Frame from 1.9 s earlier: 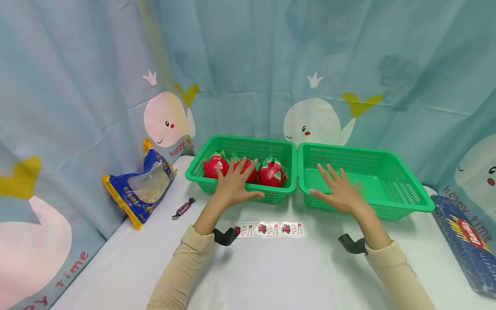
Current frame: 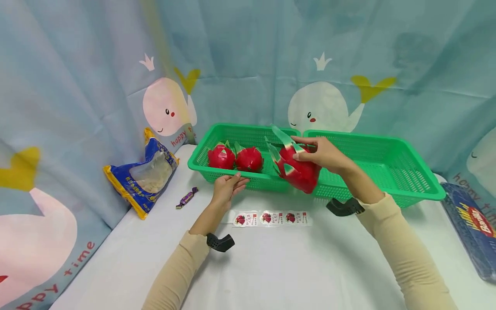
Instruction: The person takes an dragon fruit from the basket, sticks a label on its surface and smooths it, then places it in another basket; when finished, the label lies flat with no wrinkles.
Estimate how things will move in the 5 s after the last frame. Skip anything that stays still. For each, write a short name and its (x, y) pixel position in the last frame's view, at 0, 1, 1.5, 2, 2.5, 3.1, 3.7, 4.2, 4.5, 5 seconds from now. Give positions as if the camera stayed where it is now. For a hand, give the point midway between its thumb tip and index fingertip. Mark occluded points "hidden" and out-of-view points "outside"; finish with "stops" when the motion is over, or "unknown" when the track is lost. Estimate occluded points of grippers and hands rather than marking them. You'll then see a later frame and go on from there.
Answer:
red dragon fruit: (298, 170) (298, 249) (295, 244) stops
white and red fruit label: (246, 219) (246, 219) (246, 219) (247, 216) (259, 211) (280, 207) (283, 206) (294, 194) (288, 197) (284, 200)
white and red fruit label: (271, 218) (271, 218) (271, 218) (271, 216) (285, 211) hidden hidden (308, 207) (305, 208) (303, 211)
white and red fruit label: (296, 218) hidden hidden hidden (307, 213) hidden hidden (327, 218) stops
clear label backing strip: (263, 219) (263, 219) (263, 219) (264, 217) (276, 212) (290, 211) (291, 209) (287, 210) stops
left hand: (236, 174) (235, 173) (236, 175) (243, 213) (247, 205) (271, 198) (270, 195) (264, 198) (265, 194) (266, 200)
right hand: (288, 148) (276, 243) (279, 217) (282, 215) (295, 213) (276, 199) (279, 201) (290, 189) (286, 192) (281, 194)

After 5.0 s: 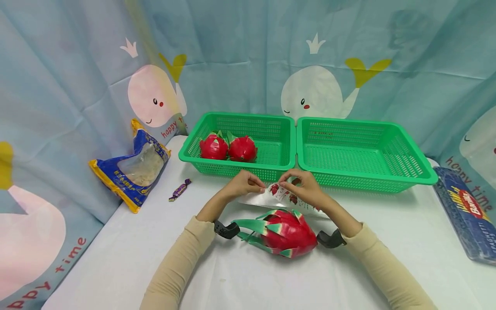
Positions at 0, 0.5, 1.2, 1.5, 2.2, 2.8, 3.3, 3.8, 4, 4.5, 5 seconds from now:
white and red fruit label: (278, 191) (286, 184) (297, 208) (305, 222) (303, 230) (301, 231) (300, 231) (297, 233) (297, 233) (292, 230) (297, 224)
left hand: (260, 191) (274, 177) (286, 199) (291, 216) (290, 224) (295, 234) (289, 234) (282, 229) (262, 195) (227, 166) (226, 165)
right hand: (275, 185) (281, 178) (307, 201) (313, 215) (306, 218) (304, 229) (299, 224) (301, 217) (288, 214) (271, 226) (274, 219)

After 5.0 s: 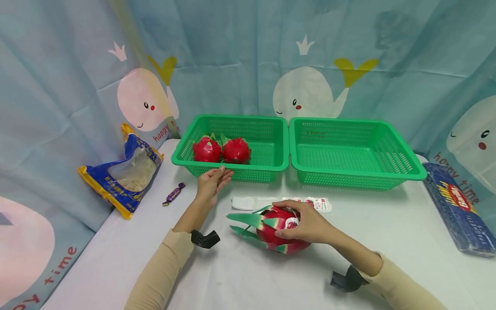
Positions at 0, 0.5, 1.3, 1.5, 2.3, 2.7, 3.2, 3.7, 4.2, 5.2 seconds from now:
red dragon fruit: (282, 231) (314, 170) (372, 158) stops
red dragon fruit: (236, 152) (236, 152) (236, 152) (236, 152) (236, 152) (236, 152) (234, 151) (235, 152) (249, 146) (284, 228)
white and red fruit label: (292, 224) (333, 165) (376, 156) (374, 158) (377, 160) stops
right hand: (269, 219) (314, 153) (378, 143) (376, 148) (356, 132) (267, 132) (232, 142) (232, 145) (246, 139) (285, 220)

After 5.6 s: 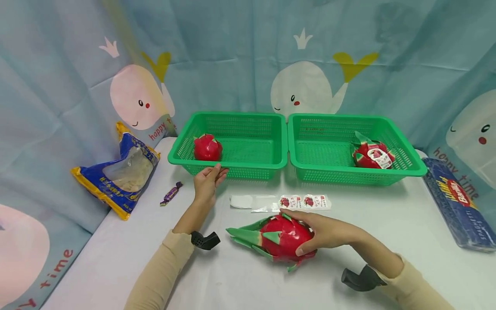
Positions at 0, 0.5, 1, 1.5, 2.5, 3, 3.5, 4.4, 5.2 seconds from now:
white and red fruit label: (290, 202) (290, 202) (288, 208) (287, 203) (296, 188) (295, 207) (303, 234) (300, 236) (298, 237)
clear label backing strip: (278, 203) (278, 203) (277, 205) (276, 199) (269, 203) stops
left hand: (214, 166) (240, 178) (261, 192) (266, 194) (257, 192) (285, 203) (287, 234) (291, 240) (263, 202)
right hand: (284, 232) (287, 198) (285, 206) (281, 203) (292, 183) (293, 202) (304, 224) (301, 228) (282, 215)

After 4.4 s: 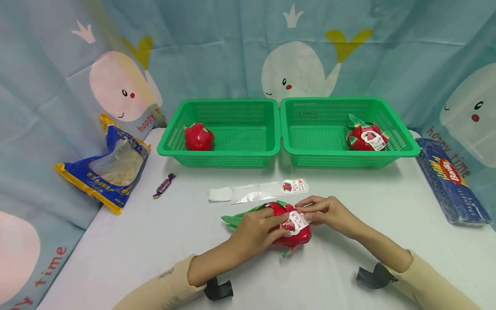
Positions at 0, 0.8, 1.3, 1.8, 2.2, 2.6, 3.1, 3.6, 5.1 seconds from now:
red dragon fruit: (288, 226) (283, 226) (280, 227) (293, 191) (334, 133) (337, 137) (330, 141) stops
white and red fruit label: (295, 224) (293, 225) (285, 221) (305, 191) (340, 136) (339, 137) (332, 141) (338, 141) (338, 141)
left hand: (286, 229) (257, 192) (218, 158) (214, 157) (214, 157) (213, 158) (202, 157) stops
right hand: (296, 216) (276, 205) (262, 218) (283, 178) (333, 113) (337, 121) (329, 124) (239, 115) (190, 138)

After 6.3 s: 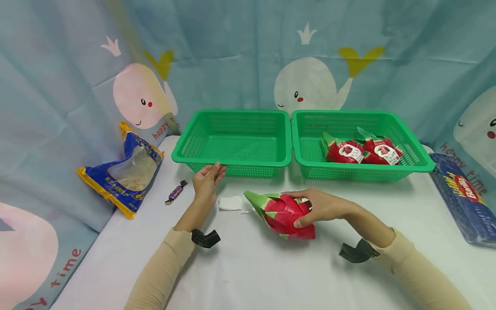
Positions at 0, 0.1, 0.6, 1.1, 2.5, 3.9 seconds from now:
red dragon fruit: (288, 216) (291, 227) (293, 232) (293, 231) (293, 231) (299, 238)
white and red fruit label: (303, 197) (303, 197) (303, 197) (302, 198) (307, 185) (309, 233)
clear label backing strip: (242, 203) (242, 203) (242, 203) (271, 198) (267, 197) (259, 198)
left hand: (213, 163) (213, 164) (216, 164) (258, 182) (271, 191) (298, 227)
right hand: (285, 212) (285, 220) (288, 227) (297, 192) (305, 178) (313, 227)

